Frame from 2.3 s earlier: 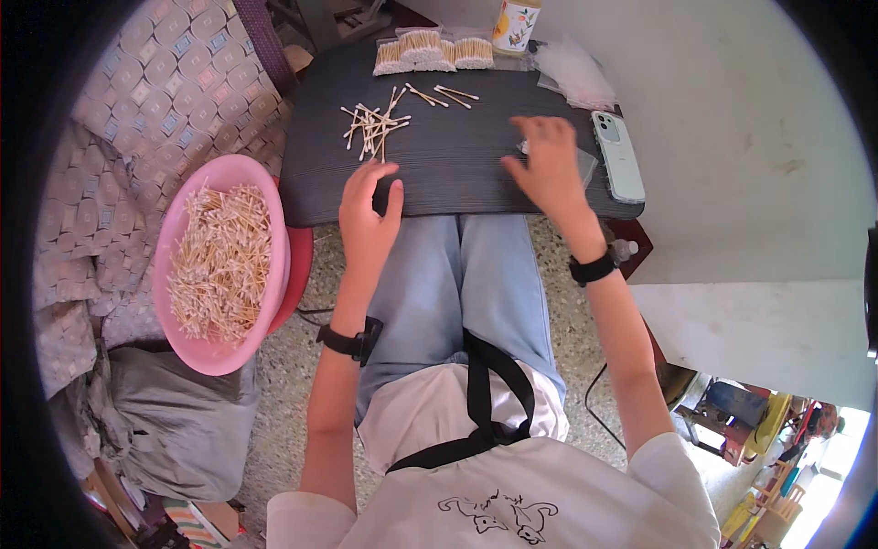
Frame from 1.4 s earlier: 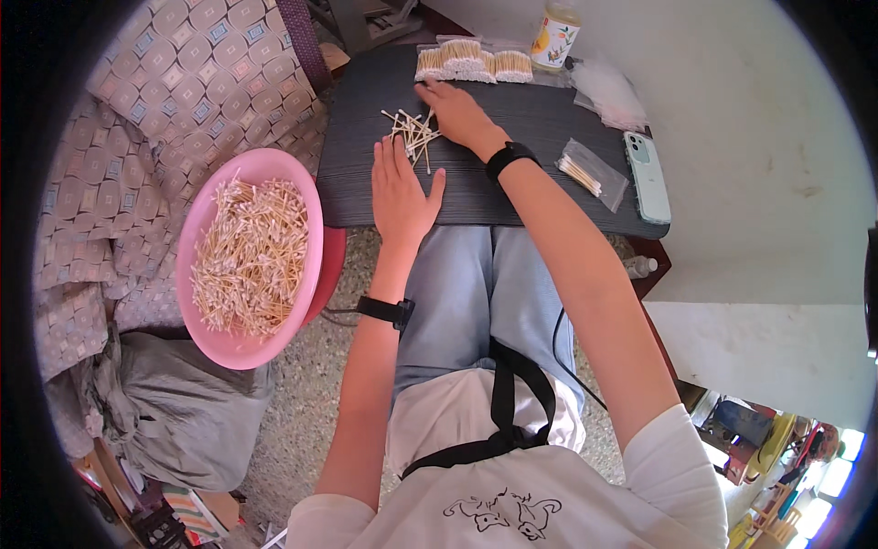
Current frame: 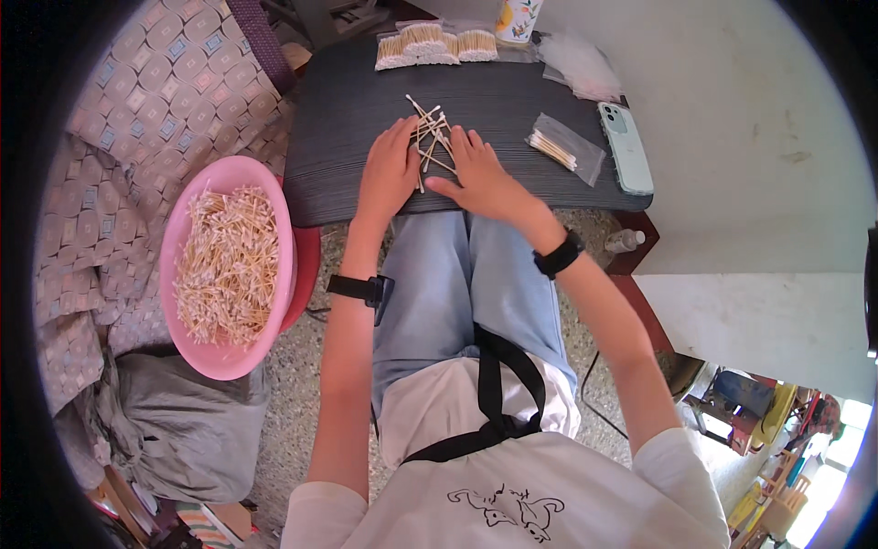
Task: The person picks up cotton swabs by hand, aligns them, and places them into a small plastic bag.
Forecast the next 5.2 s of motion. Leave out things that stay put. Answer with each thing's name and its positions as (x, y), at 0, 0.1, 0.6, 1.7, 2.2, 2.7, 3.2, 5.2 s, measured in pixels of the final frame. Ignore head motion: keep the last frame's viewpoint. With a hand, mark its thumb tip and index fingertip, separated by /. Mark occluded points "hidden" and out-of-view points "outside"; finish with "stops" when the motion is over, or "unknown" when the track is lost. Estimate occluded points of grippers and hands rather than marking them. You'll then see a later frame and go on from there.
bundle of cotton swabs: (434, 140) (436, 134) (426, 128) (455, 138) (451, 151) stops
loose pile of cotton swabs: (427, 121) (432, 116) (425, 113) (386, 123) stops
left hand: (410, 147)/(416, 117) (416, 140)/(418, 112) (407, 141)/(413, 120) (424, 149)/(426, 114) (442, 152)/(445, 135) (437, 145)/(439, 121) (437, 144)/(436, 123) (433, 155)/(435, 130)
right hand: (430, 181)/(449, 129) (418, 176)/(457, 125) (418, 144)/(448, 107) (471, 151)/(467, 111) (471, 161)/(450, 138) (452, 164)/(442, 131) (448, 167)/(451, 122) (463, 154)/(464, 129)

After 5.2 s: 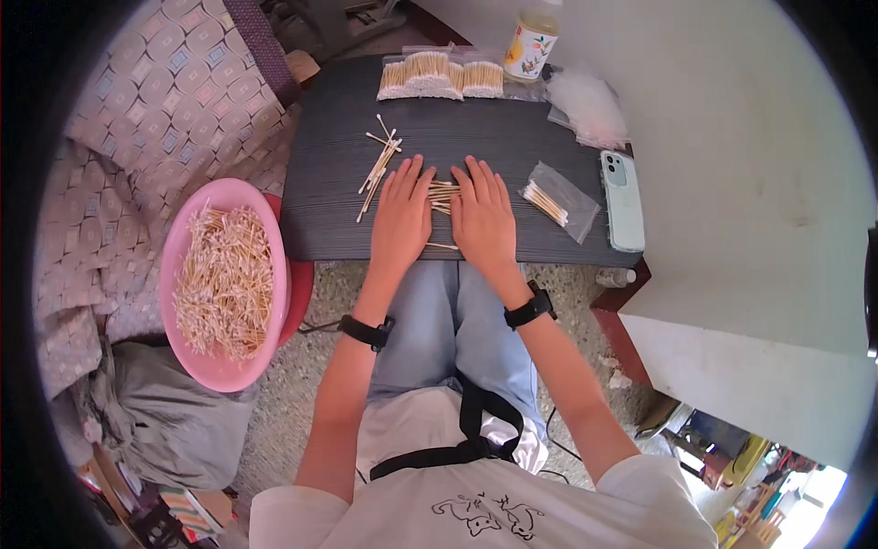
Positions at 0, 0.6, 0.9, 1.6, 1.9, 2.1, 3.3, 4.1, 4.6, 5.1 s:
left hand: (425, 195)/(429, 169) (423, 192)/(430, 171) (423, 191)/(430, 169) (421, 181)/(429, 166) (429, 184)/(433, 171) (427, 182)/(433, 169) (417, 184)/(429, 169) (448, 199)/(450, 168) (435, 224)/(431, 179) (443, 174)/(432, 144)
right hand: (454, 197)/(458, 171) (457, 196)/(459, 171) (463, 193)/(462, 172) (465, 201)/(468, 194) (466, 197)/(470, 191) (466, 194)/(469, 188) (470, 203)/(474, 194) (463, 174)/(453, 149) (457, 221)/(453, 180) (449, 185)/(448, 153)

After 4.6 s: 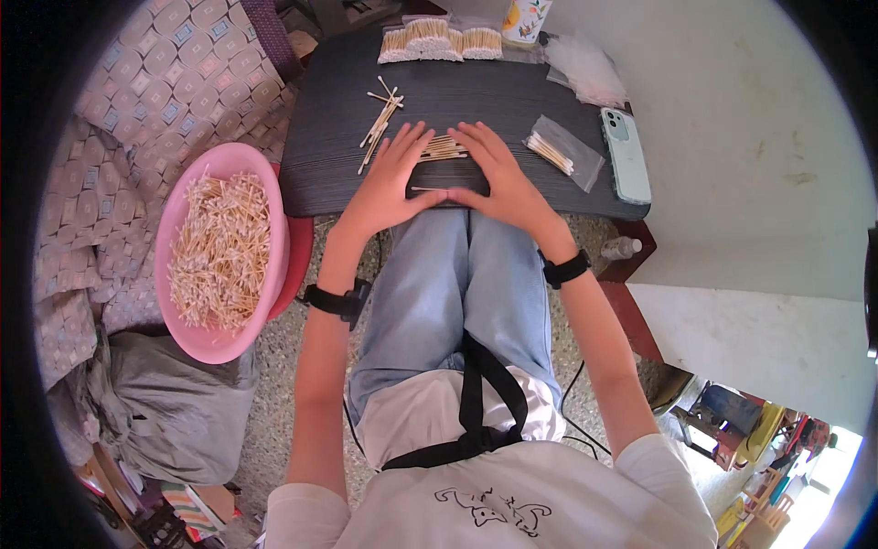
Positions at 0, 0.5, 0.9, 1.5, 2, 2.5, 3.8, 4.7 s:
bundle of cotton swabs: (442, 148) (451, 147) (444, 146) (441, 153) (438, 158) (442, 154) (449, 169) (449, 173)
left hand: (437, 179)/(432, 134) (444, 129)/(432, 103) (439, 161)/(433, 122) (435, 146)/(434, 120) (417, 118)/(423, 102) (423, 140)/(418, 110) (435, 176)/(437, 163) (439, 178)/(436, 168)
right hand: (460, 174)/(456, 133) (451, 141)/(449, 110) (456, 158)/(455, 122) (449, 153)/(447, 122) (452, 128)/(453, 105) (457, 142)/(456, 113) (465, 177)/(464, 169) (471, 186)/(467, 174)

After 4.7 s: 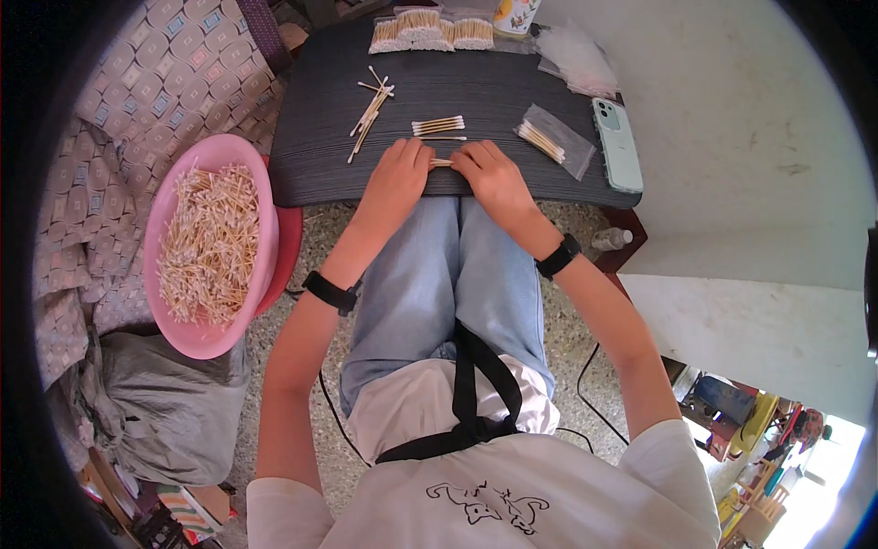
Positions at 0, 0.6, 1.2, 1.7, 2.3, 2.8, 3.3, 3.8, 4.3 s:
small clear plastic bag: (556, 141) (556, 141) (556, 141) (556, 141) (556, 141) (526, 144) (527, 143) (529, 143) (519, 140)
bundle of cotton swabs: (440, 162) (443, 168) (455, 168) (462, 186) (562, 143) (565, 152) (569, 185) (557, 180) (551, 167)
left hand: (430, 167)/(427, 158) (432, 174)/(442, 161) (433, 170)/(441, 159) (448, 175)/(453, 169) (482, 183)/(489, 184) (548, 191)/(546, 166) (548, 178)/(541, 173) (546, 174)/(539, 171) (544, 171)/(541, 156)
right hand: (462, 174)/(458, 162) (473, 177)/(460, 161) (476, 154)/(462, 147) (485, 192)/(476, 170) (573, 153)/(574, 147) (576, 169)/(575, 166) (583, 200)/(584, 199) (567, 189)/(567, 190) (555, 171)/(555, 159)

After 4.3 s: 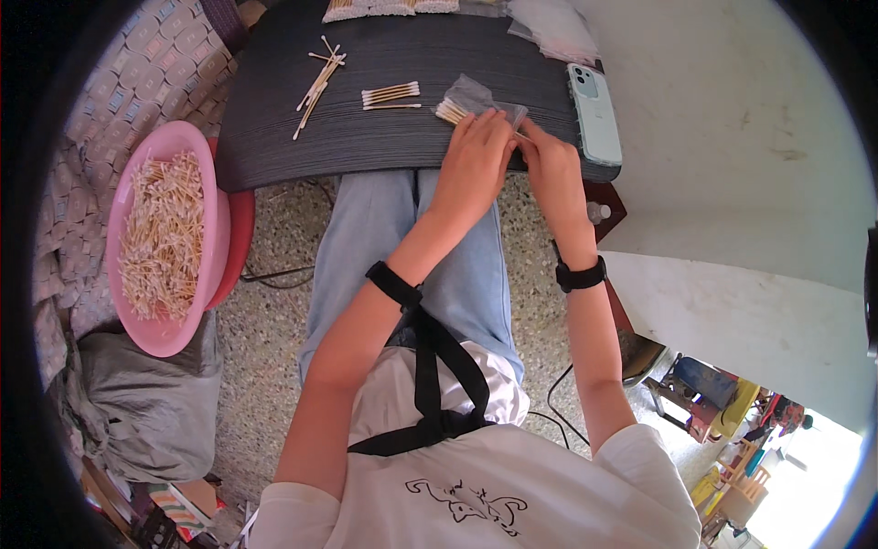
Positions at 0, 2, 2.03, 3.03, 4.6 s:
small clear plastic bag: (480, 106) (473, 105) (472, 105) (491, 116) (463, 101)
bundle of cotton swabs: (519, 136) (468, 103) (467, 103) hidden (449, 101)
left hand: (510, 140)/(507, 124) (505, 135)/(500, 128) (505, 134)/(500, 128) (493, 128)/(487, 113) outside
right hand: (523, 140)/(523, 128) (504, 129)/(509, 117) (504, 129)/(509, 117) (532, 119)/(530, 113) outside

